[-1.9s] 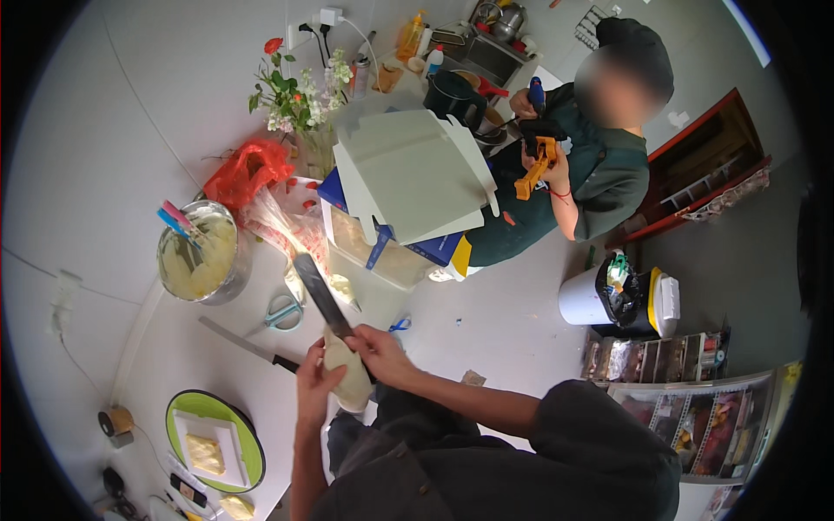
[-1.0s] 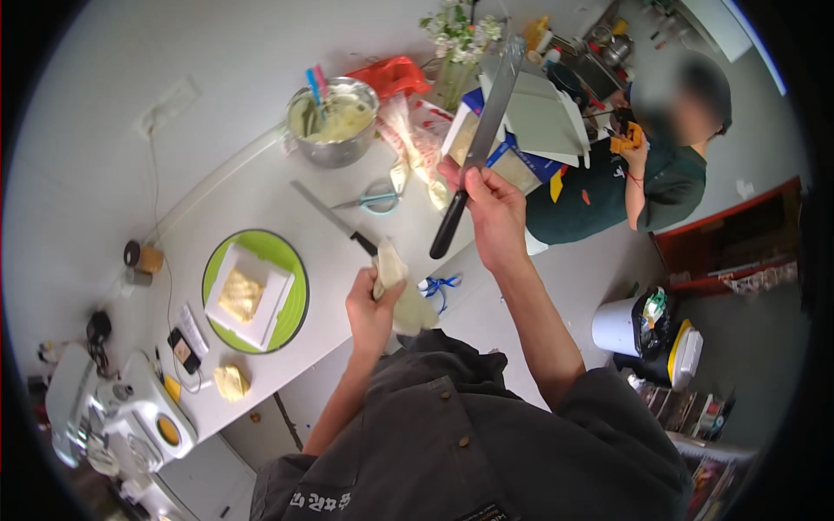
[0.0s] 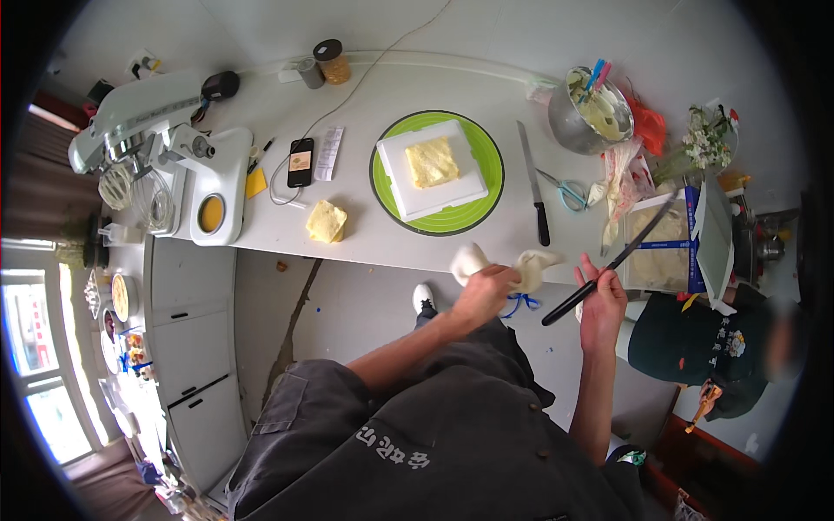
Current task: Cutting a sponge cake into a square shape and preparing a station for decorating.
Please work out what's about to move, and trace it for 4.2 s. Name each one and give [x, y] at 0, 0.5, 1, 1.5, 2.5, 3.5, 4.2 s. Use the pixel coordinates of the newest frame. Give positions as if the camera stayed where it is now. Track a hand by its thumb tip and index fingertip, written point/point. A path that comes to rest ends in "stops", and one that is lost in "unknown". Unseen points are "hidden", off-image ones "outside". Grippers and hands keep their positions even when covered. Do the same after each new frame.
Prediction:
black-handled palette knife: [615, 263] [581, 298] [577, 281] [589, 275] [601, 231] stops
cream wiping cloth: [506, 267] [357, 244] [487, 222] [568, 203] [587, 212] stops
long serrated knife: [534, 185] [534, 185] [534, 185] [584, 206] [591, 188] stops
left hand: [504, 288]/[514, 280] [363, 257]/[366, 239] [487, 240]/[489, 222] [565, 225]/[568, 207] [440, 280]/[438, 273] [392, 206]/[379, 195] [385, 229]/[395, 224]
right hand: [607, 272]/[595, 275] [576, 317]/[568, 323] [572, 299]/[566, 306] [584, 297]/[579, 304] [588, 244]/[599, 227] [498, 275]/[503, 260] [495, 330]/[500, 319]

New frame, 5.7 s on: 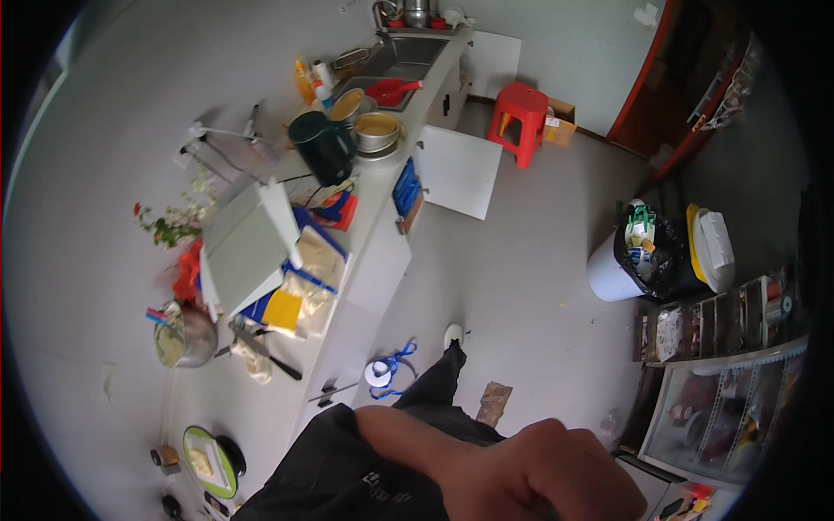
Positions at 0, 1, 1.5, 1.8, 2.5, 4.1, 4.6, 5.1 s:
white plastic measuring cup: [453, 18] [453, 18] [453, 18] [453, 18] [453, 21] [460, 61] [469, 62] [503, 80]
right hand: [529, 429]/[531, 422] [618, 272]/[617, 270] [601, 160]/[602, 161] [556, 102]/[560, 110] [451, 26]/[454, 29] [396, 23]/[394, 23] unknown

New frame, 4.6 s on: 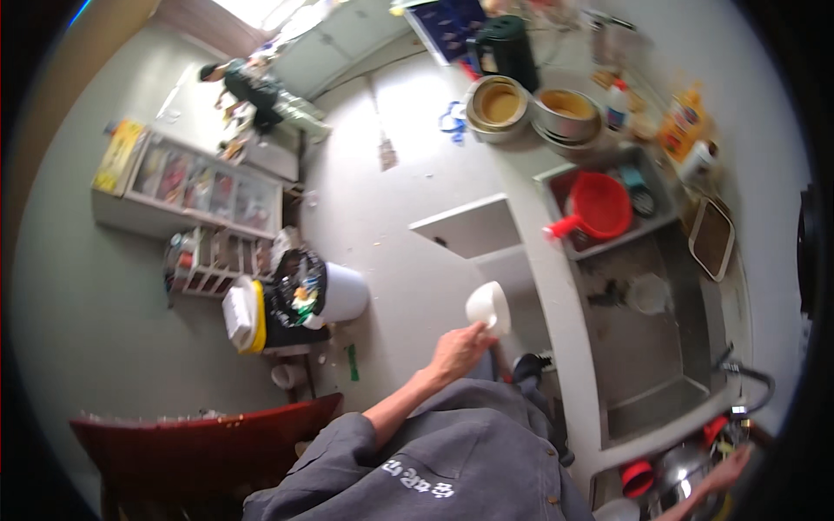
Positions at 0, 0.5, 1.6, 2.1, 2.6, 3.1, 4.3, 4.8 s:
white plastic measuring cup: [487, 309] [402, 292] [273, 205] [268, 133] [270, 96] [275, 71] [275, 50] [261, 66]
yellow silicone spatula: [711, 403] [693, 371] [341, 176] [319, 130] [315, 98] [307, 75] [294, 44] [300, 48]
left hand: [496, 337]/[485, 332] [428, 310]/[424, 315] [298, 220]/[304, 225] [288, 142]/[293, 146] [284, 101]/[288, 103] [285, 81]/[288, 82] [283, 53]/[281, 58] [268, 68]/[267, 73]

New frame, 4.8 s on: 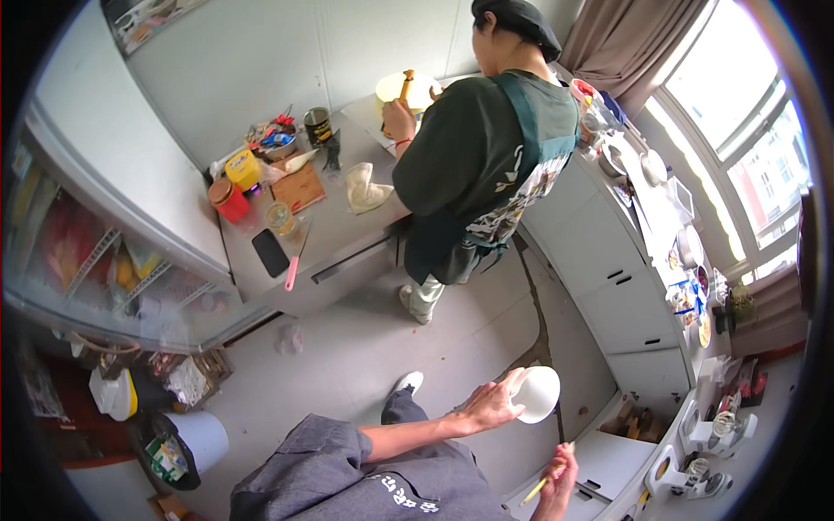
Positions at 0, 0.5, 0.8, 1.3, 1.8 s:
white plastic measuring cup: [534, 393] [560, 436] [564, 459] [557, 487] [569, 486]
yellow silicone spatula: [549, 477] [501, 502] [500, 508] [506, 510] outside
left hand: [520, 407]/[518, 367] [550, 430]/[562, 407] [555, 453]/[570, 429] [547, 482]/[557, 459] [568, 483]/[575, 468]
right hand: [563, 449]/[564, 444] [513, 486]/[512, 489] [517, 495]/[504, 498] [529, 492]/[527, 492] [526, 520]/[520, 518]

